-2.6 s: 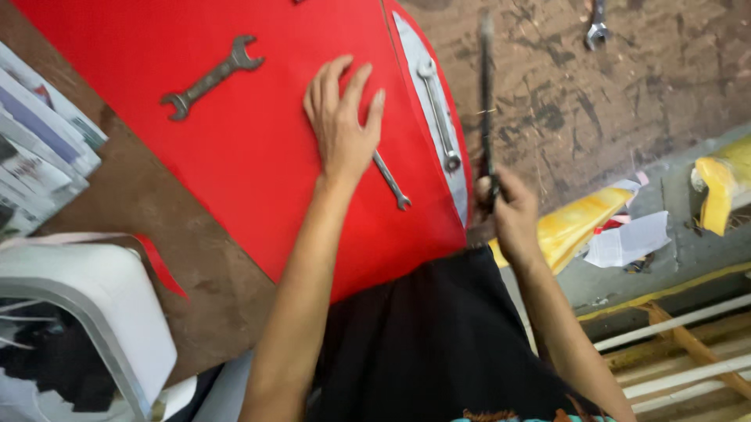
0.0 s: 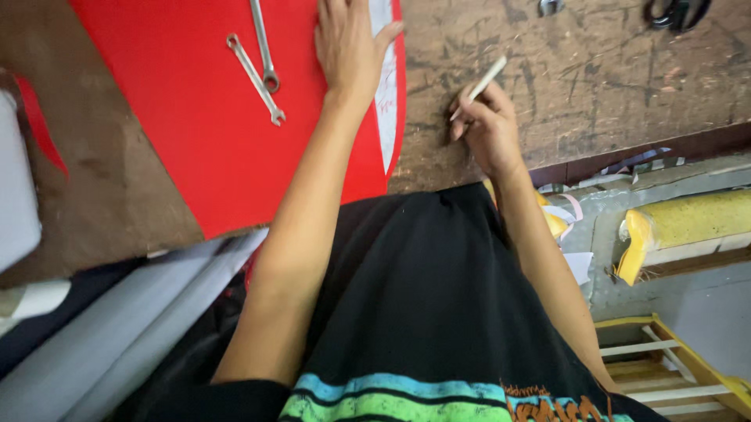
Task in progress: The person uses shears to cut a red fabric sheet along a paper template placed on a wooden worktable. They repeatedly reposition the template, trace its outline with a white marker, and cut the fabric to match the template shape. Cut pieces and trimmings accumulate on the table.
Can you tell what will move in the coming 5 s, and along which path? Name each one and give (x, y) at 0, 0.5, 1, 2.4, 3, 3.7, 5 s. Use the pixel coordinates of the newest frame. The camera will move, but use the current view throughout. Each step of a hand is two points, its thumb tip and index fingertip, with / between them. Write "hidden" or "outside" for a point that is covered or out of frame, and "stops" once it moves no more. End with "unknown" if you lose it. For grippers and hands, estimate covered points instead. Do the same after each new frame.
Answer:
tapered paper template with red writing: (385, 76) (384, 81) hidden hidden (337, 86) (340, 100) hidden
white marking pencil: (480, 87) (465, 72) (465, 48) (538, 71) (379, 82) (378, 136) (481, 125)
left hand: (402, 22)/outside outside unknown
right hand: (466, 95)/(463, 93) (445, 70)/(435, 73) (438, 55)/(435, 39) (555, 60)/(514, 66) (360, 112)/(348, 90) (343, 159)/(346, 158) (486, 106)/(457, 118)

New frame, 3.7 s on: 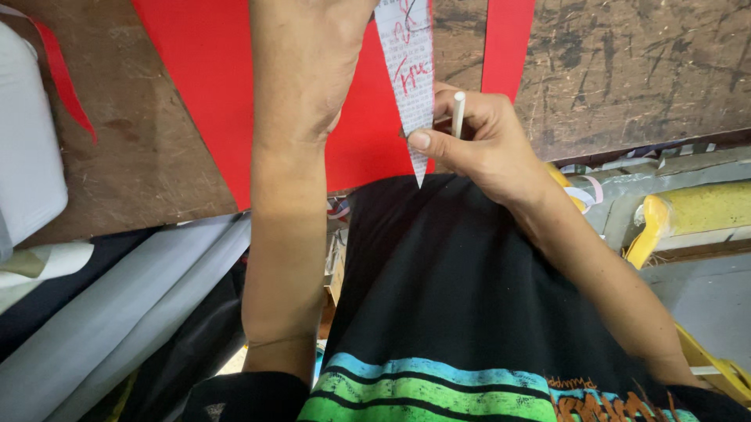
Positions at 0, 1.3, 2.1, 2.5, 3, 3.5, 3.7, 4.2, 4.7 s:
tapered paper template with red writing: (411, 70) hidden (419, 43) stops
white marking pencil: (458, 115) (546, 104) (530, 123) (517, 137) (512, 127) (517, 134) (524, 132) (509, 153) (568, 139)
right hand: (416, 139)/(417, 138) (559, 83)/(518, 94) (515, 121)/(510, 116) (503, 133)/(498, 125) (503, 126)/(496, 118) (506, 130)/(502, 125) (514, 126)/(510, 120) (498, 146)/(494, 143) (569, 131)/(557, 124)

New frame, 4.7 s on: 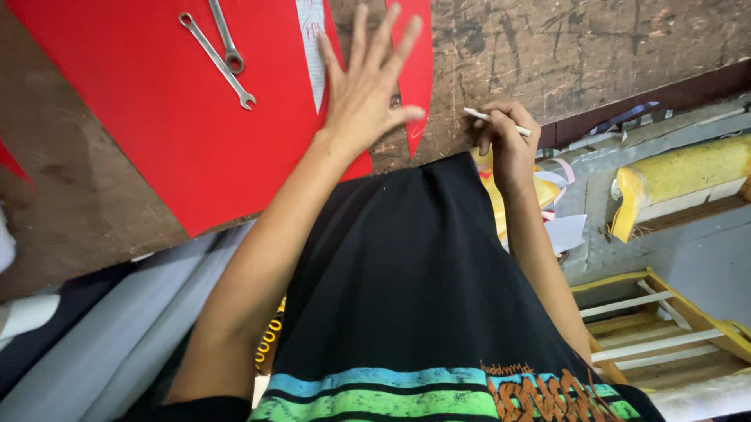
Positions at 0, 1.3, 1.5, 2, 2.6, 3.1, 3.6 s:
tapered paper template with red writing: (311, 41) (311, 41) outside (372, 74) (310, 91) (265, 82) (404, 51)
white marking pencil: (498, 122) (496, 89) (495, 93) (489, 56) (375, 15) (360, 38) (472, 56)
right hand: (497, 114)/(485, 110) (519, 86)/(514, 88) (515, 92)/(505, 83) (470, 58)/(448, 43) (341, 26)/(345, 34) (328, 45)/(324, 35) (449, 57)/(447, 32)

